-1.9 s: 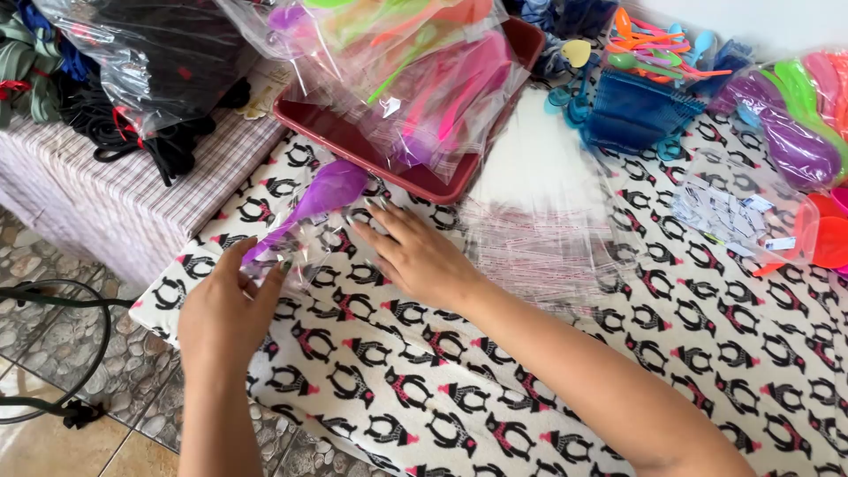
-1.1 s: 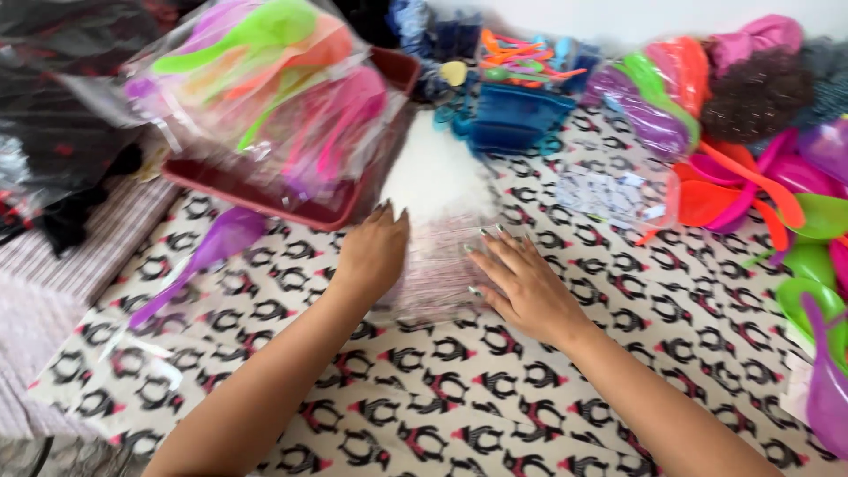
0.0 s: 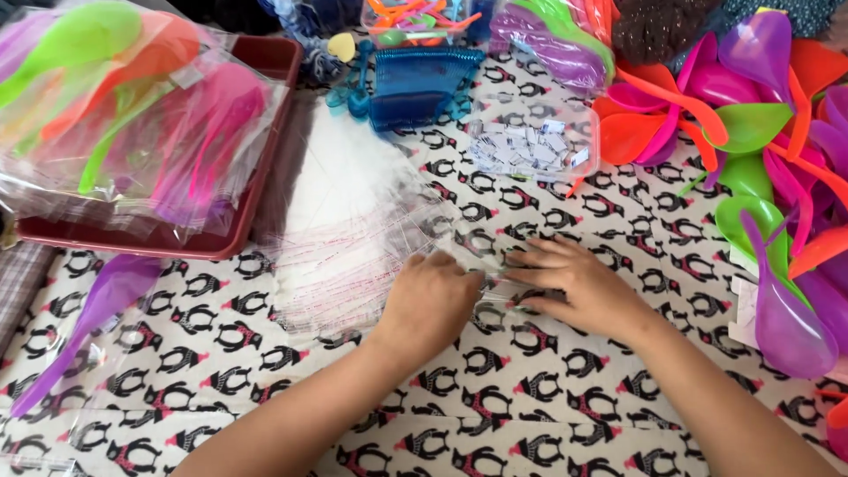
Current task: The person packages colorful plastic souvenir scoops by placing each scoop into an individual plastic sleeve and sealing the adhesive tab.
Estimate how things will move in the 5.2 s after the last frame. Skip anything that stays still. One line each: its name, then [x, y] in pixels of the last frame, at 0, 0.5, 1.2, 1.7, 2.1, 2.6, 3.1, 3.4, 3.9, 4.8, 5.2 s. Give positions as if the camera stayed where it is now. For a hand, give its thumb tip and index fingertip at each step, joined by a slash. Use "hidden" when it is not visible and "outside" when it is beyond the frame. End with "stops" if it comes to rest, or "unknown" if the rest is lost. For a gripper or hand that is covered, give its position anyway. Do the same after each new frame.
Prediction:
orange plastic scoop: [669, 122] [669, 122] [669, 122] [669, 122] [670, 136] [654, 169] [611, 232] [596, 260] [570, 258] [533, 273] [532, 270]
clear plastic sleeve: [477, 276] [505, 299] [508, 307] [512, 311] [512, 311] [481, 263] [482, 268] [484, 266] [485, 260] [505, 270] [514, 267]
left hand: [467, 296]/[467, 292] [492, 306]/[504, 272] [501, 346]/[527, 306] [496, 347]/[520, 306] [498, 342]/[529, 315] [461, 282]/[491, 255] [456, 290]/[487, 265] [461, 287]/[480, 252] [464, 287]/[482, 252] [490, 315]/[517, 265] [494, 303]/[506, 253]
right hand: [524, 305]/[507, 276] [579, 320]/[537, 289] [688, 182]/[694, 150] [703, 190]/[722, 194] [705, 210]/[709, 192] [717, 189]/[700, 208] [681, 274]/[675, 266] [669, 273]/[656, 259] [640, 271]/[628, 259] [584, 275]/[565, 261] [592, 270]/[576, 253]

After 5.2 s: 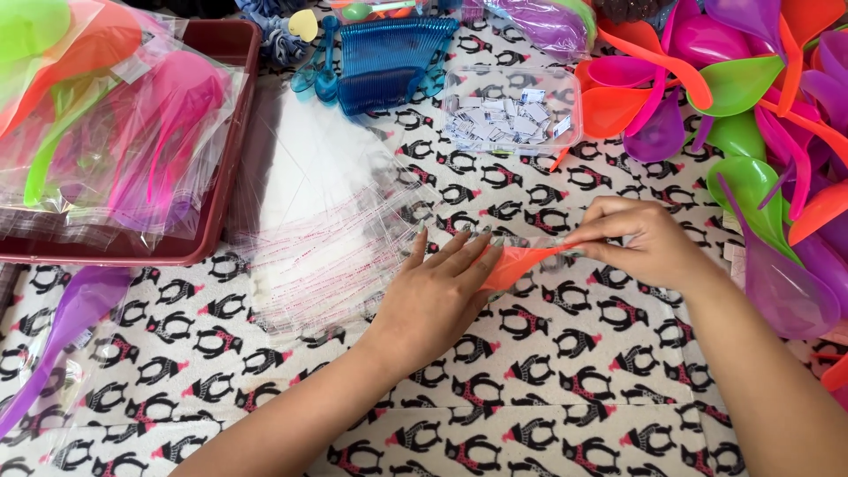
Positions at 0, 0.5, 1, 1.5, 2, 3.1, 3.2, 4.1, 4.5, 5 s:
orange plastic scoop: [519, 261] [521, 237] [528, 256] [549, 225] [533, 254] [483, 278] [480, 278] [475, 273] stops
clear plastic sleeve: [504, 258] [502, 245] [517, 251] [520, 234] [528, 249] [501, 262] [499, 262] [495, 254] [494, 254] [500, 250]
small white paper label: hidden hidden hidden hidden hidden hidden hidden [551, 128] [565, 137] [566, 248]
left hand: [485, 296]/[494, 244] [485, 279]/[489, 225] [506, 295]/[514, 247] [506, 293]/[517, 233] [518, 308]/[546, 252] [486, 265]/[491, 232] [485, 266]/[491, 240] [477, 255]/[488, 235] stops
right hand: [584, 256]/[567, 240] [592, 237]/[577, 222] [574, 250]/[568, 238] [628, 233]/[612, 213] [602, 256]/[581, 242] [574, 277]/[564, 272] [562, 278]/[558, 269] [562, 144]/[558, 126] [583, 142]/[581, 124] [585, 245]/[574, 238]

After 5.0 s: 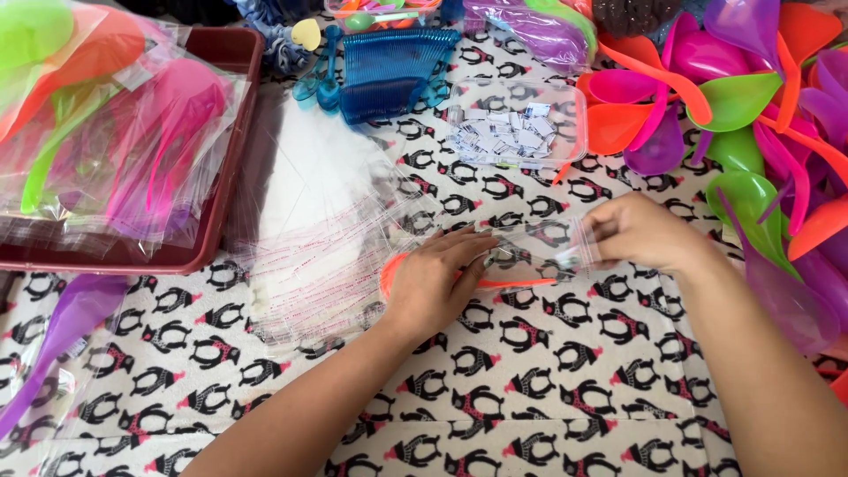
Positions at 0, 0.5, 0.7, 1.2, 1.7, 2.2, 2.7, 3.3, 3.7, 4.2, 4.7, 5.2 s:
orange plastic scoop: [481, 282] [481, 282] [481, 282] [480, 275] [462, 285] [477, 302] [457, 312] [474, 312] [473, 315] [466, 327] [416, 359] [95, 375]
clear plastic sleeve: [501, 257] [500, 257] [495, 251] [505, 256] [491, 249] [492, 270] [476, 277] [485, 275] [478, 283] [477, 296] [440, 307] [168, 354]
small white paper label: [567, 256] [531, 255] [525, 251] [545, 256] [524, 260] [503, 263] [481, 267] [489, 269] [484, 274] [479, 283] hidden hidden
left hand: [483, 263]/[494, 241] [480, 258]/[492, 238] [476, 255]/[490, 232] [499, 277]/[506, 229] [490, 270]/[472, 219] [496, 243]/[488, 221] [461, 204]/[450, 198] [457, 208]/[448, 153] [462, 216]/[480, 177] [456, 220]/[454, 199] [420, 260]/[386, 232] [105, 359]/[102, 320]
right hand: [585, 253]/[573, 247] [549, 252]/[554, 246] [551, 241]/[572, 225] [562, 238]/[553, 225] [575, 184]/[533, 208] [557, 219]/[544, 202] [547, 221]/[531, 204] [552, 216]/[538, 195] [547, 232]/[539, 194] [539, 230]/[533, 211] [444, 216]/[435, 207] [228, 404]/[187, 319]

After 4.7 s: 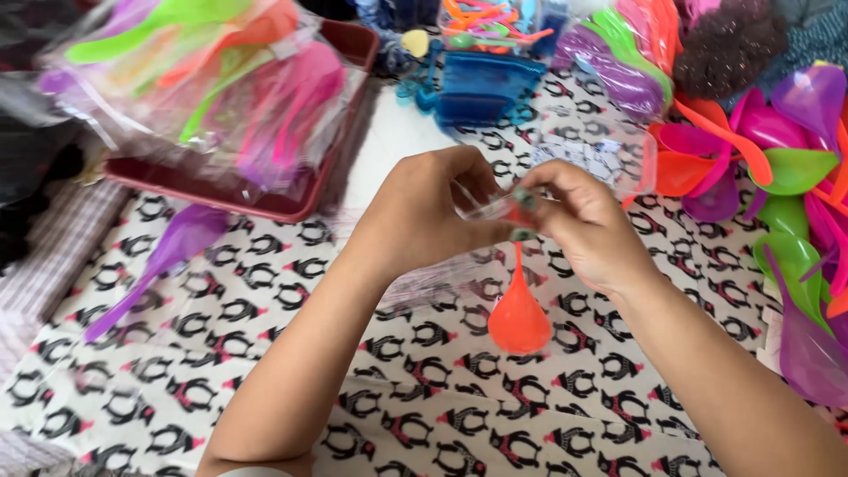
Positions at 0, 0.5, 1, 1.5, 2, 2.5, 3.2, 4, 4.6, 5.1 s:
orange plastic scoop: [519, 298] [264, 258] [201, 298] [237, 259] [250, 226] [263, 205] stops
clear plastic sleeve: [514, 278] [267, 274] [195, 319] [231, 278] [247, 243] [233, 234] stops
pink plastic scoop: hidden hidden hidden hidden hidden hidden [686, 136] [686, 136] [686, 136] [715, 151]
clear plastic sleeve: hidden hidden hidden hidden hidden hidden [430, 206] [493, 238] [504, 241] [502, 246]
left hand: [509, 231]/[480, 203] [221, 265]/[223, 233] [146, 347]/[123, 334] [193, 303]/[172, 294] [209, 269]/[169, 265] [306, 241]/[282, 215] [438, 211]/[433, 193] [523, 282]/[506, 284] [519, 287]/[507, 277] [529, 293]/[518, 274]
right hand: [527, 201]/[520, 192] [308, 330]/[300, 243] [263, 265]/[203, 255] [292, 233]/[261, 230] [296, 219]/[284, 207] [450, 225]/[441, 208] [534, 260]/[522, 235] [614, 178]/[607, 168] [686, 188]/[704, 192] [763, 191]/[755, 179]

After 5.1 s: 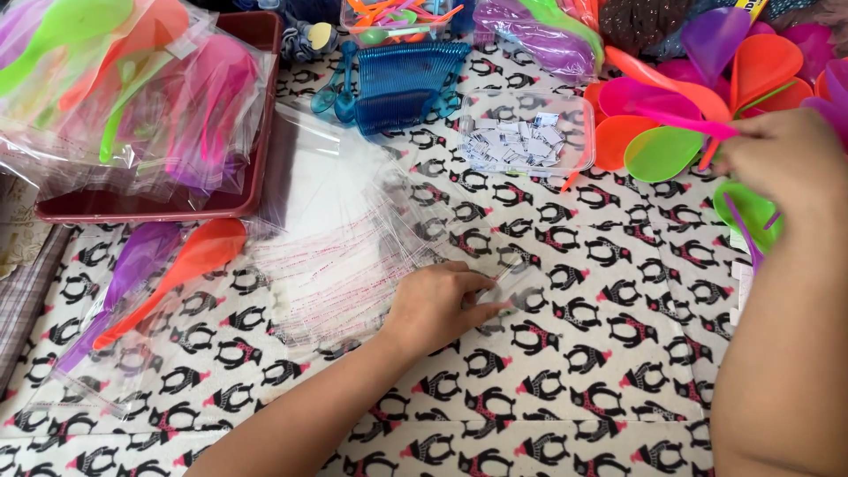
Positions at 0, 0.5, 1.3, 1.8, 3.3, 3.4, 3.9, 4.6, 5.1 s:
pink plastic scoop: [673, 117] [702, 144] [585, 252] [566, 263] [517, 274] [518, 273] [508, 267] [473, 280] [471, 269]
left hand: [500, 306]/[487, 285] [479, 296]/[503, 266] [469, 284]/[479, 255] [470, 282]/[481, 260] [478, 289]/[485, 243] [475, 288]/[482, 246] [477, 285]/[486, 246] [488, 286]/[499, 242] [474, 279]/[481, 246]
right hand: [733, 148]/[722, 136] [794, 158]/[784, 163] [651, 262]/[645, 252] [632, 270]/[623, 258] [601, 288]/[583, 262] [604, 288]/[590, 267] [596, 272]/[584, 259] [559, 290]/[546, 275] [565, 268]/[559, 256]

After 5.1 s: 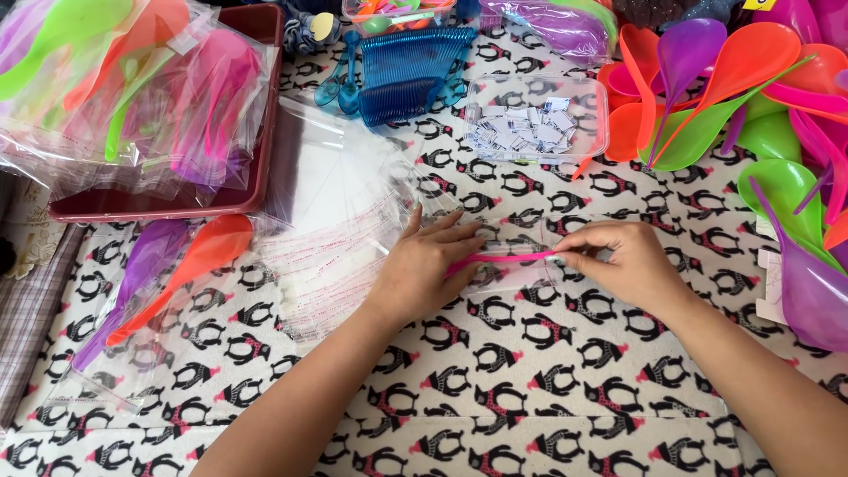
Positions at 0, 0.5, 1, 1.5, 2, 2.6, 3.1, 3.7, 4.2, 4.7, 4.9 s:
pink plastic scoop: [470, 260] [456, 262] [451, 266] [458, 268] stops
small white paper label: hidden hidden hidden hidden hidden [562, 104] [556, 248] [515, 247] stops
left hand: [474, 269]/[481, 237] [472, 265]/[485, 243] [476, 262]/[486, 244] [472, 266]/[482, 247] [475, 269]/[479, 251] [475, 269]/[481, 250] [472, 264]/[484, 242] [488, 269]/[495, 243] [486, 273]/[492, 242] [466, 255]/[476, 210] [473, 264]/[480, 211]
right hand: [565, 258]/[559, 246] [549, 259]/[541, 251] [552, 267]/[538, 257] [578, 143]/[564, 129] [552, 141]/[531, 127] [575, 111]/[568, 92] [567, 246]/[553, 234] [536, 244]/[545, 228] [559, 243]/[564, 229] [560, 238]/[564, 229] [563, 230]/[562, 225]

